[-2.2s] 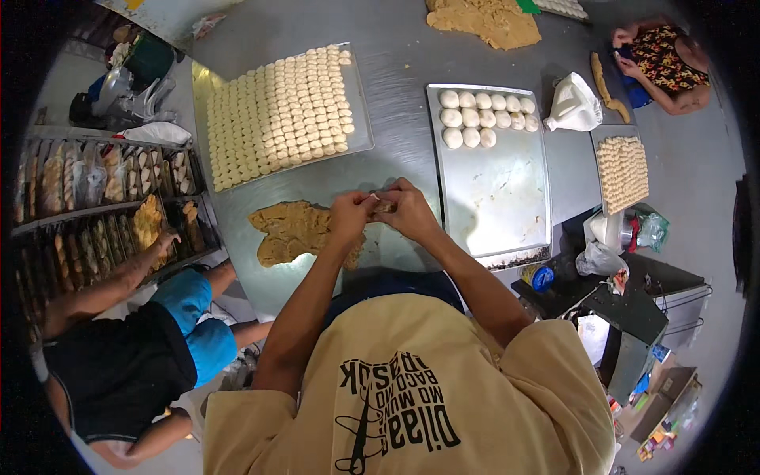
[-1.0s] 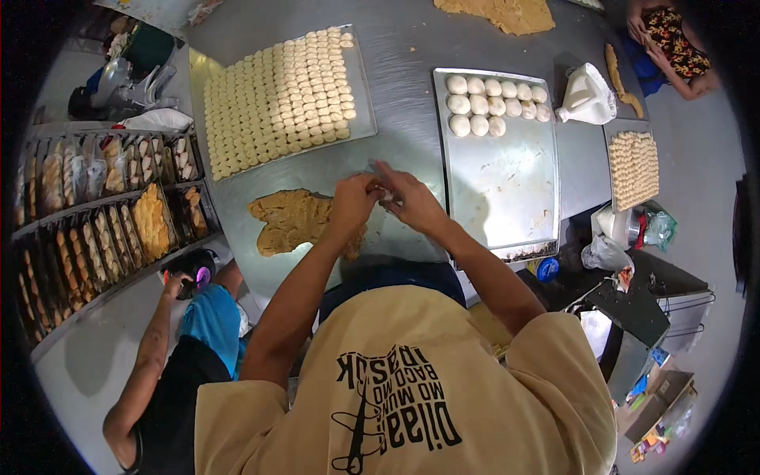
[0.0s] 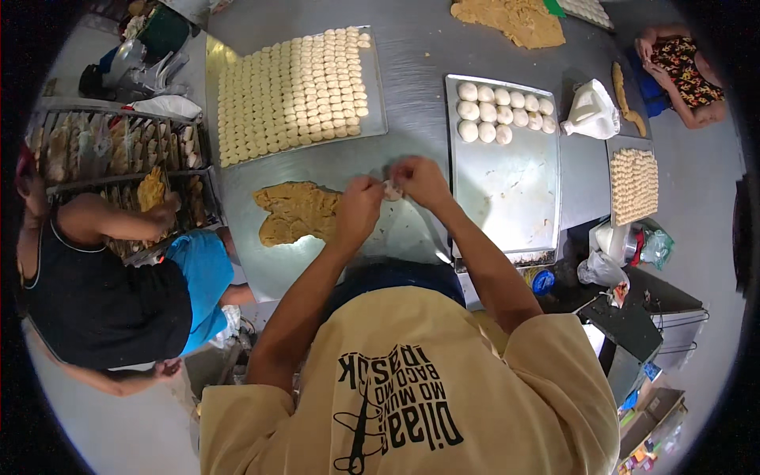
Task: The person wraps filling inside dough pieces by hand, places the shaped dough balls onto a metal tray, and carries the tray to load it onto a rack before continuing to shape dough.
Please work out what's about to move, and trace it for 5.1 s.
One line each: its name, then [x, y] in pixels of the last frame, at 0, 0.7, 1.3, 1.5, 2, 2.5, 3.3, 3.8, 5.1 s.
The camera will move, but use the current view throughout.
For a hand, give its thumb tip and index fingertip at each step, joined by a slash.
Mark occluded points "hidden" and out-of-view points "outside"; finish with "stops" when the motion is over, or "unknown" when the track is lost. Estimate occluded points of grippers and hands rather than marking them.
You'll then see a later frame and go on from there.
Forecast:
white dough ball: [392, 190] [388, 198] [527, 133] [520, 137] stops
white dough ball: hidden hidden hidden hidden hidden [384, 107] [373, 201] [298, 225] [329, 224]
small lump of brown filling: hidden hidden hidden hidden hidden hidden hidden [356, 245] [406, 214]
left hand: [380, 191]/[383, 183] [355, 207]/[355, 202] [481, 179]/[479, 176] [494, 181]/[493, 178] [471, 191]/[470, 188] [361, 230]/[361, 223] [367, 196]/[377, 195] [298, 225]/[300, 218] [331, 225]/[334, 219]
right hand: [392, 176]/[393, 170] [391, 211]/[389, 197] [547, 138]/[552, 130] [550, 142]/[552, 137] [545, 130]/[545, 129] [390, 114]/[387, 106] [380, 206]/[384, 193] [357, 253]/[354, 241] [386, 193]/[391, 193]

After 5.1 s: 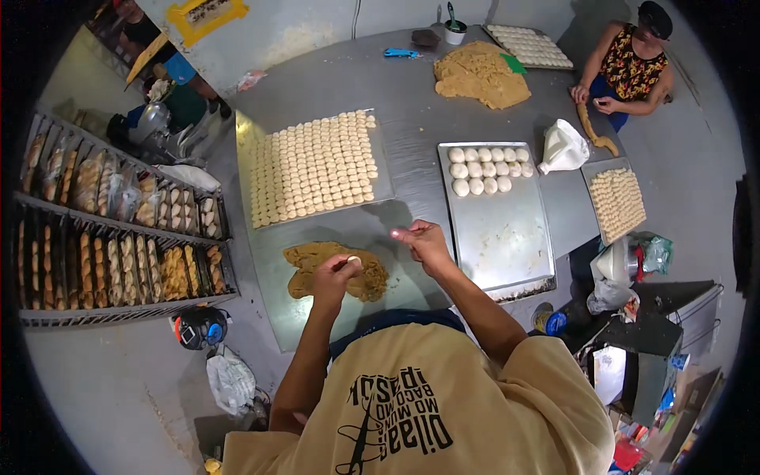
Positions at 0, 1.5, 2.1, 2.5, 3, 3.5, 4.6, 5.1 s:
white dough ball: [354, 261] [376, 266] [405, 263] [412, 267] [404, 251] [388, 244] [347, 263] [374, 271]
small lump of brown filling: [414, 247] [419, 259] [424, 261] [431, 258] [440, 244] [418, 236] [348, 262] [374, 268]
left hand: [355, 261]/[357, 257] [375, 262]/[378, 260] [407, 263]/[407, 253] [414, 258]/[415, 253] [406, 253]/[405, 248] [391, 245]/[392, 238] [340, 262]/[346, 256] [368, 277]/[375, 260]
right hand: [397, 231]/[401, 233] [416, 229]/[416, 245] [408, 263]/[408, 258] [417, 263]/[417, 259] [438, 240]/[434, 233] [417, 236]/[416, 229] [380, 291]/[383, 286] [382, 265]/[380, 253]

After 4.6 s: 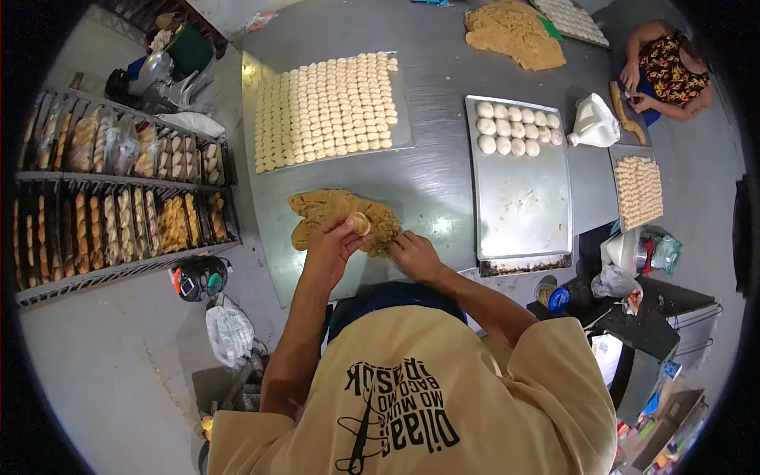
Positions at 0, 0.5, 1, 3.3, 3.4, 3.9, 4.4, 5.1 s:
white dough ball: [359, 223] [390, 234] [415, 213] [429, 194] [435, 193] [424, 191] [428, 187] [433, 188]
small lump of brown filling: [360, 222] [391, 232] [416, 208] hidden hidden hidden hidden hidden
left hand: [351, 221]/[358, 215] [384, 241]/[392, 221] [415, 215]/[415, 199] [427, 195]/[425, 182] [430, 191]/[430, 184] [419, 184]/[417, 185] [427, 190]/[426, 181] [434, 195]/[432, 183]
right hand: [391, 255]/[395, 250] [402, 228]/[399, 214] [422, 217]/[419, 205] [434, 190]/[433, 180] [434, 191]/[437, 181] [431, 189]/[431, 184] [432, 184]/[431, 179] [439, 191]/[431, 170]

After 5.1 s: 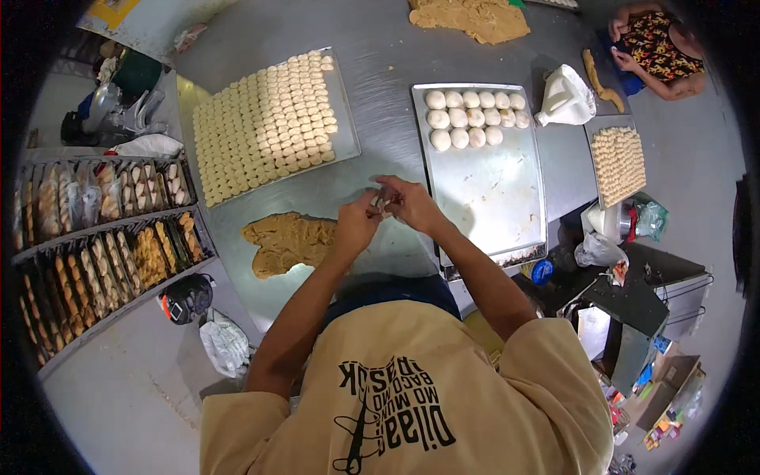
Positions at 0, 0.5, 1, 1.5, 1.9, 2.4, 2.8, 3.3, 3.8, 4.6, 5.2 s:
white dough ball: [384, 203] [385, 205] [382, 202] [386, 202] [383, 212] [387, 215] [404, 210] [516, 129] [510, 135] stops
flattened white dough piece: hidden hidden hidden hidden hidden hidden hidden hidden hidden [282, 231] [290, 273]
left hand: [385, 214]/[382, 200] [383, 217]/[385, 204] [380, 209]/[380, 202] [382, 208]/[379, 203] [379, 234]/[382, 221] [335, 267]/[336, 258] [381, 230]/[383, 225] [472, 194]/[475, 190] [401, 262]/[401, 255] [273, 232]/[289, 228] [283, 270]/[288, 264]
right hand: [389, 209]/[378, 186] [390, 211]/[385, 188] [387, 209]/[383, 202] [391, 210]/[387, 203] [397, 223]/[390, 213] [373, 182]/[378, 154] [415, 217]/[412, 203] [539, 135]/[539, 129] [460, 121]/[458, 111] [298, 234]/[280, 213] [316, 274]/[315, 258]

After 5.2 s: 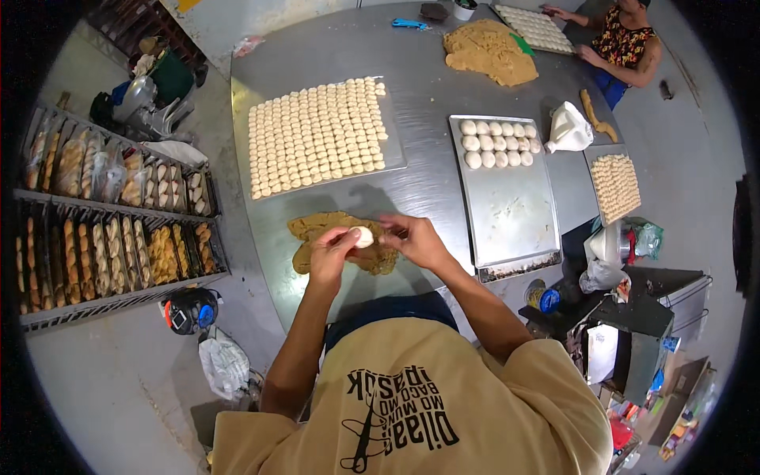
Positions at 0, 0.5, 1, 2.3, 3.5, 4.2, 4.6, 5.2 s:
flattened white dough piece: [362, 236] [336, 250] [350, 244] [361, 245] [369, 233] [374, 240] stops
small lump of brown filling: hidden [386, 250] [422, 234] [422, 257] [453, 248] [614, 183] hidden hidden
metal tray full of dough balls: [534, 30] [534, 30] [534, 30] [534, 30] [534, 30] [547, 120] [585, 143] [496, 178]
left hand: [358, 231]/[361, 229] [340, 242]/[343, 243] [358, 239]/[359, 241] [367, 241]/[369, 239] [376, 230]/[373, 218] [567, 134]/[563, 116] [576, 159]/[578, 152] [439, 320]/[438, 282]
right hand: [386, 239]/[384, 227] [390, 261]/[385, 248] [423, 216]/[423, 219] [421, 252]/[418, 256] [442, 238]/[439, 233] [626, 179]/[618, 160] [627, 195]/[624, 183] [572, 279]/[564, 253]

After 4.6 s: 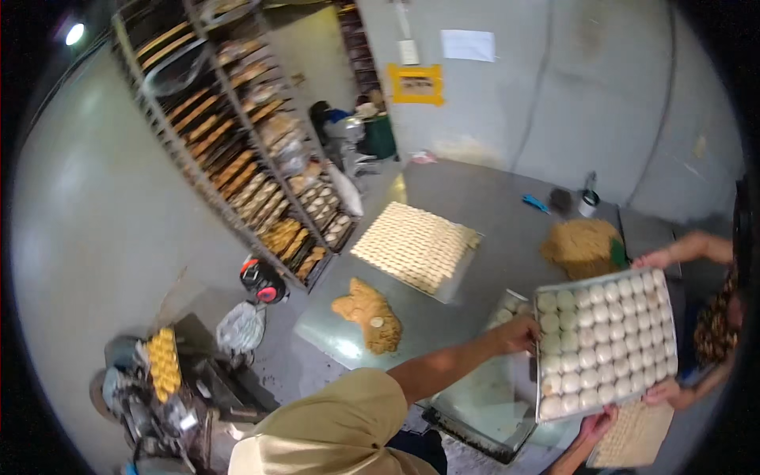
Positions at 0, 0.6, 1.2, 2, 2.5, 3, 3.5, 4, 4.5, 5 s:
metal tray full of dough balls: [606, 344] [324, 333] [183, 267] [241, 166] [291, 106] [336, 70] [360, 53] [377, 50] stops
left hand: [530, 331]/[537, 326] [325, 349]/[343, 330] [182, 312]/[192, 296] [219, 215]/[225, 213] [279, 135]/[284, 138] [320, 93]/[324, 94] [351, 72]/[354, 75] [380, 65]/[380, 68] [401, 62]/[398, 66] [386, 68]/[385, 68]
right hand: [602, 401]/[606, 388] [440, 415]/[451, 392] [225, 306]/[234, 286] [273, 190]/[277, 185] [316, 117]/[318, 117] [354, 78]/[353, 77] [377, 62]/[376, 62] [393, 60]/[391, 61] stops

